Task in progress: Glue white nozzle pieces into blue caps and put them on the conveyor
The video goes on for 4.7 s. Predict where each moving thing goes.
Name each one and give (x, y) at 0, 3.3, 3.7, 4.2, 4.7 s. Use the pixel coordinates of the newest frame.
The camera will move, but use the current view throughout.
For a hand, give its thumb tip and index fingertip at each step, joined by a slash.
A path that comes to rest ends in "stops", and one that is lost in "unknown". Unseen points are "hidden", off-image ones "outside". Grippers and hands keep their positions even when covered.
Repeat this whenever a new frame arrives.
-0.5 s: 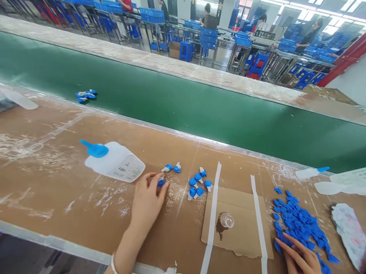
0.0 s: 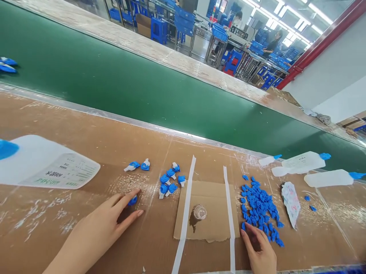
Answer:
blue and white nozzle piece: (133, 201) (155, 193) stops
blue and white nozzle piece: (146, 165) (142, 164) (156, 179) (148, 185) (135, 203)
small blue cap: hidden (243, 218) (241, 220) (244, 225) (246, 230)
left hand: (134, 207)/(140, 194) (139, 174)/(155, 164) (139, 182)/(156, 175) (149, 189)/(151, 182) (133, 209)/(131, 199)
right hand: (243, 231)/(242, 226) (252, 226)/(247, 219) (243, 223)/(240, 218) (243, 229)/(237, 226) (248, 234)/(244, 226)

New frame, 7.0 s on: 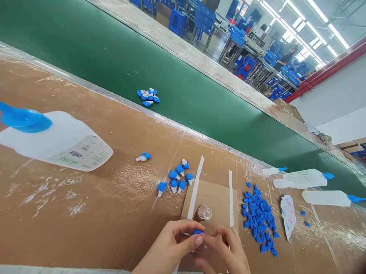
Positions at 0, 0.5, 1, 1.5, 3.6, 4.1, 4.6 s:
blue and white nozzle piece: (198, 232) (156, 194) (166, 194) (166, 194) (166, 194) (166, 194) hidden
blue and white nozzle piece: (144, 157) (144, 157) (147, 160) (141, 182) (203, 235) (160, 182) hidden
bunch of blue and white nozzle pieces: (180, 177) (180, 177) (180, 177) (180, 177) (180, 177) (180, 177) (186, 156)
small blue cap: hidden hidden (244, 225) (244, 224) (207, 234) hidden hidden
left hand: (204, 238)/(205, 233) (164, 195)/(164, 191) (150, 161)/(151, 156) (151, 186)/(145, 179) (203, 233)/(213, 224) (159, 185)/(166, 176) (190, 163)/(193, 146)
right hand: (202, 253)/(201, 239) (250, 229)/(243, 224) (247, 236)/(246, 231) (246, 228)/(242, 224) unknown

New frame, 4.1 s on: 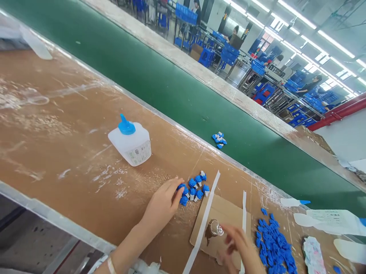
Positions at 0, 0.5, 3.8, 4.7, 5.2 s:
bunch of blue and white nozzle pieces: (197, 187) (204, 169) (238, 148) stops
blue and white nozzle piece: hidden hidden (170, 228) (197, 228) (231, 242)
left hand: (181, 189)/(186, 183) (206, 176)/(211, 161) (158, 231)/(179, 232) (201, 225)/(205, 226) (236, 242)/(239, 242)
right hand: (221, 241)/(216, 221) (204, 164)/(205, 162) unknown

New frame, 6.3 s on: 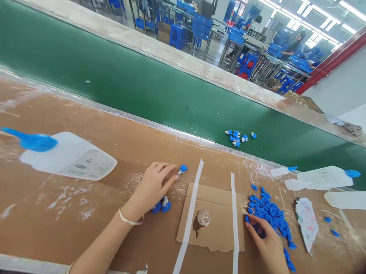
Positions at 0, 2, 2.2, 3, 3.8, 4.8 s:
blue and white nozzle piece: (166, 205) (199, 240) (189, 223) (185, 181) stops
blue and white nozzle piece: (157, 207) (157, 207) (157, 207) (157, 207) (163, 220) (182, 229)
small blue cap: (247, 218) (203, 241) hidden hidden hidden hidden
small blue cap: hidden hidden hidden hidden (252, 230) (209, 222)
left hand: (176, 176)/(178, 170) (199, 247)/(205, 230) (194, 224)/(199, 218) (154, 199)/(165, 193) (163, 223)/(167, 218) (179, 230)/(191, 221)

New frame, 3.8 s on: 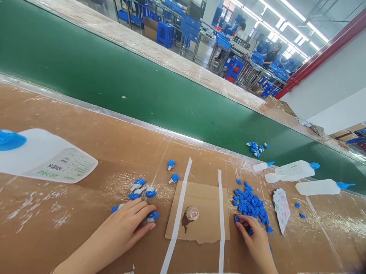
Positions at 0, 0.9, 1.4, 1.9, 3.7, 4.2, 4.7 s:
blue and white nozzle piece: (152, 217) (169, 223) (195, 231) (176, 209) (168, 170) stops
blue and white nozzle piece: (151, 192) (151, 192) (151, 192) (151, 192) (181, 221) (197, 231) (181, 211)
small blue cap: (236, 218) (197, 214) hidden hidden hidden hidden hidden
left hand: (152, 220)/(156, 215) (168, 222)/(180, 214) (195, 231)/(203, 218) (182, 210)/(185, 209) (176, 220)/(188, 210) (194, 232)/(206, 222) (187, 215)/(189, 211)
right hand: (238, 221)/(236, 219) (197, 218)/(197, 218) unknown

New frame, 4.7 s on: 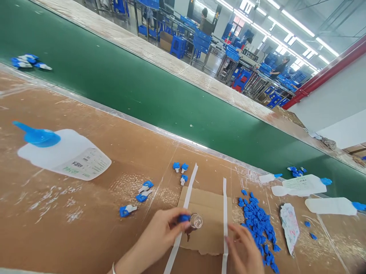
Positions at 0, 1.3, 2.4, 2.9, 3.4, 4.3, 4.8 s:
blue and white nozzle piece: (184, 218) (185, 175) stops
blue and white nozzle piece: (142, 196) (147, 193) (187, 229) (197, 239) (190, 232) (179, 175) (179, 175)
left hand: (191, 222)/(192, 219) (150, 181)/(153, 180) (185, 225)/(198, 217) (199, 243)/(211, 228) (193, 234)/(199, 225) (148, 202)/(152, 196) (132, 202)/(138, 196)

